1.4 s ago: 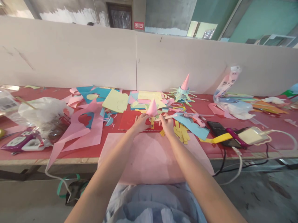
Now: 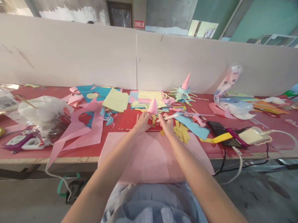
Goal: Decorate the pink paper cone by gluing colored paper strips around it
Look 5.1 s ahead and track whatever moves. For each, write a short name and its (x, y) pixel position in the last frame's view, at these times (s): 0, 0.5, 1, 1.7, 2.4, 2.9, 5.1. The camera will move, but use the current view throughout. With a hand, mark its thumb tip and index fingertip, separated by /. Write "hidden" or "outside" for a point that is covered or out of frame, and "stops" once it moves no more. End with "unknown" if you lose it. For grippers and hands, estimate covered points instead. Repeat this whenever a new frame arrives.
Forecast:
left hand: (154, 125)/(153, 120) (154, 126)/(153, 123) (151, 125)/(153, 122) (151, 125)/(153, 122) (151, 125)/(153, 122) (151, 124)/(153, 122) (142, 114)/(147, 112)

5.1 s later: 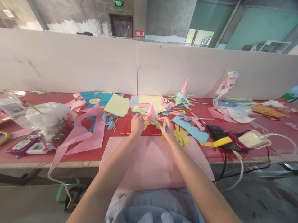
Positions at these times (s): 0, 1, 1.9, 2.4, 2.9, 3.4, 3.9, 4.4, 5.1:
pale pink glue pen: hidden (162, 128) (169, 123) (168, 124) (168, 123) (168, 123) (167, 124) (172, 124) (167, 127)
left hand: (143, 118)/(148, 116) (146, 123)/(151, 119) (154, 131)/(155, 126) (152, 128)/(154, 127) (152, 128)/(154, 127) (152, 128)/(154, 127) (152, 128)/(154, 127) (148, 124)/(155, 123) (149, 123)/(153, 121)

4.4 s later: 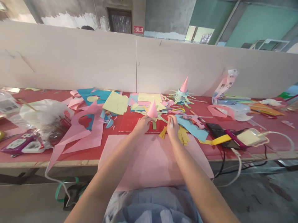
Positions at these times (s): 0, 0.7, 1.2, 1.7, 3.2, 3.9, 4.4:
pale pink glue pen: (172, 122) (167, 125) (172, 124) (168, 121) (166, 123) (166, 126) (162, 128)
left hand: (148, 122)/(155, 122) (148, 121)/(153, 119) (146, 119)/(150, 117) (151, 125)/(153, 125) (151, 125)/(152, 125) (148, 120)/(152, 119) (147, 121)/(152, 118)
right hand: (171, 117)/(168, 117) (161, 120)/(162, 116) (167, 116)/(163, 118) (156, 121)/(161, 126) (154, 122)/(158, 128) (163, 121)/(163, 118) (156, 123)/(156, 119)

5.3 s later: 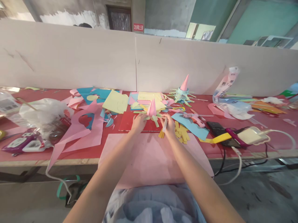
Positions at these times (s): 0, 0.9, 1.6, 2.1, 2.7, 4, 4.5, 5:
pale pink glue pen: (165, 125) (168, 124) (172, 122) (167, 121) (167, 120) (164, 123) stops
left hand: (144, 120)/(149, 116) (150, 121)/(151, 119) (150, 123)/(151, 122) (149, 123)/(151, 122) (149, 123)/(151, 122) (147, 118)/(150, 118) (150, 120)/(152, 119) (151, 120)/(153, 120)
right hand: (161, 119)/(162, 117) (164, 116)/(163, 115) (161, 116)/(158, 121) (156, 120)/(160, 124) (156, 120)/(160, 124) (163, 122)/(163, 116) (161, 121)/(162, 116) unknown

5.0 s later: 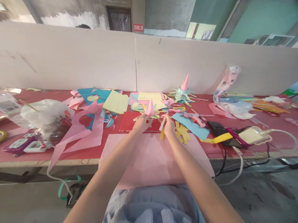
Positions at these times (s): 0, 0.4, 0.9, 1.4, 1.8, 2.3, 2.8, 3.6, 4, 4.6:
left hand: (151, 120)/(153, 120) (151, 120)/(153, 120) (152, 121)/(154, 121) (152, 121)/(153, 118) (150, 121)/(152, 119) (147, 119)/(150, 118) (144, 120)/(148, 119) (144, 120)/(149, 118) (144, 119)/(147, 117) (147, 119)/(149, 117)

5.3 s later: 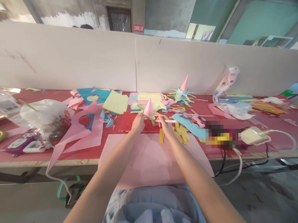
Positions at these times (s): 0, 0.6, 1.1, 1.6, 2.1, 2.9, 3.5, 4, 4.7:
pale pink glue pen: (169, 121) (169, 121) (169, 121) (167, 121) (167, 121) (173, 120) (176, 121) (169, 121) (167, 121)
left hand: (142, 121)/(150, 118) (140, 123)/(150, 120) (149, 122)/(150, 120) (149, 122)/(150, 120) (149, 122)/(150, 120) (148, 121)/(150, 120) (145, 117)/(148, 116) stops
right hand: (160, 115)/(158, 120) (157, 118)/(159, 124) (157, 118)/(159, 123) (156, 119)/(159, 125) (156, 119)/(159, 124) (163, 116)/(163, 120) (175, 114)/(171, 115) (168, 115)/(166, 115) (166, 115)/(165, 115)

